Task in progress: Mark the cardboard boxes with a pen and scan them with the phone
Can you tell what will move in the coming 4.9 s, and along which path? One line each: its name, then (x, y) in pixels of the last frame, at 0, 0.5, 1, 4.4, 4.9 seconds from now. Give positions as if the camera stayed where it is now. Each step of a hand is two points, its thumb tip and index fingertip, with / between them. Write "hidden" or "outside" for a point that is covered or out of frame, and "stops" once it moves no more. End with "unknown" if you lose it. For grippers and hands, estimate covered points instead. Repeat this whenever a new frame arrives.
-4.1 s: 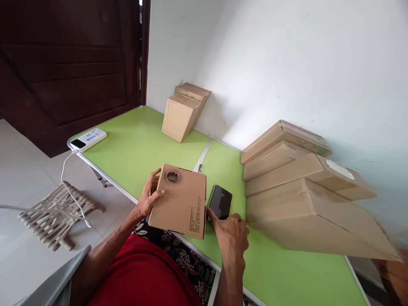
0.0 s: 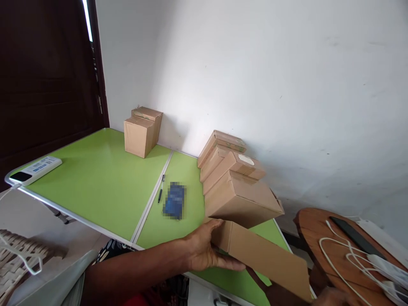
small cardboard box with black text: (265, 259) hidden hidden (206, 217) (206, 217)
plain cardboard box: (139, 137) (139, 137) (139, 137) (146, 207) (133, 229)
left hand: (224, 219)/(232, 228) (204, 208)/(208, 216) (133, 122)/(122, 122) (101, 191)/(112, 169) (128, 182)/(125, 168)

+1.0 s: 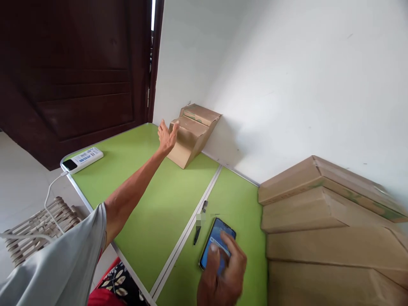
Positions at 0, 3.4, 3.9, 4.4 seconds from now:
plain cardboard box: (187, 143) (177, 276) (151, 296) outside
left hand: (178, 123)/(166, 120) (114, 257)/(139, 209) (158, 235)/(157, 201) (164, 251)/(147, 227)
right hand: (215, 247)/(220, 235) outside/(197, 252) (176, 277)/(188, 239) unknown

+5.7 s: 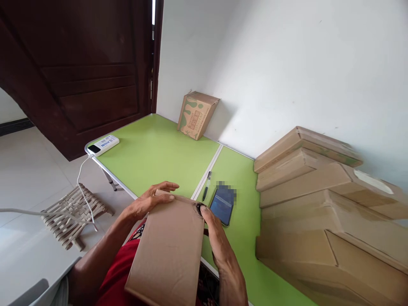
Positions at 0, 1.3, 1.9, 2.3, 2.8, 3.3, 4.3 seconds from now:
smartphone: (222, 204) (222, 204) (222, 204) (222, 204) (221, 201) (235, 238) (230, 248)
black and clear pen: (207, 187) (233, 218) (229, 181) (202, 180) (206, 182) stops
right hand: (204, 204)/(192, 205) (203, 203)/(202, 210) (210, 186)/(209, 190) (194, 186)/(200, 187) (210, 205)/(232, 213) (232, 249)/(227, 240) (221, 256)/(205, 239)

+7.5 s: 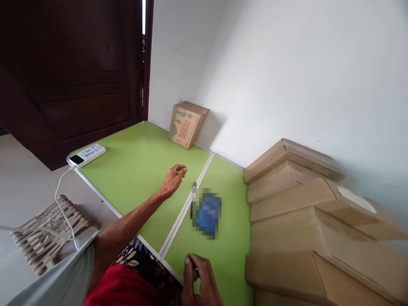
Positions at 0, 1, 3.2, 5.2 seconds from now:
green-printed coconut cardboard box: (187, 125) (179, 128) (158, 237) outside
left hand: (187, 167)/(187, 169) (161, 131)/(165, 136) outside/(134, 198) (162, 234)/(168, 203)

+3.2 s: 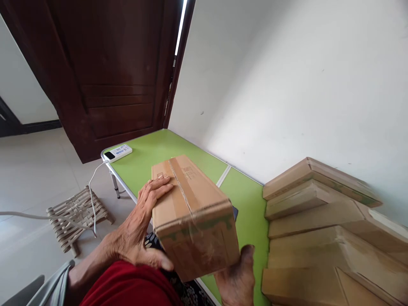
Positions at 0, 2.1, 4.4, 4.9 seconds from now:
green-printed coconut cardboard box: (194, 217) (188, 273) hidden hidden
black and clear pen: (211, 205) (211, 205) (253, 231) (243, 226)
left hand: (174, 270)/(174, 185) (190, 223)/(192, 201) unknown
right hand: (251, 242)/(216, 219) (246, 244)/(242, 235) (233, 214)/(228, 204) (223, 212)/(217, 207)

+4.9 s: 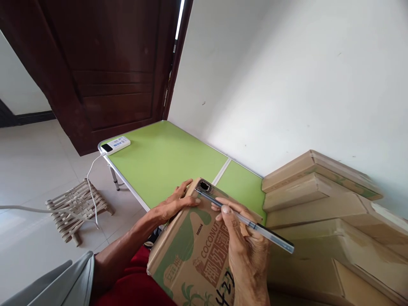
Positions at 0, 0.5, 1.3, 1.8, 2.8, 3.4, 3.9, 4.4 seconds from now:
green-printed coconut cardboard box: hidden hidden (190, 250) (182, 248) (206, 207) (177, 209) (186, 195) (182, 192)
smartphone: (226, 206) (226, 206) (226, 206) (224, 202) hidden (194, 205) hidden (229, 226)
black and clear pen: (244, 220) (290, 231) hidden hidden hidden (243, 257) hidden hidden
right hand: (225, 207)/(218, 201) (272, 207)/(262, 208) (243, 234)/(243, 240) (221, 217)/(227, 218) (265, 254)/(260, 233) (193, 223)/(200, 195) (246, 239)/(236, 227) (222, 221)/(220, 226)

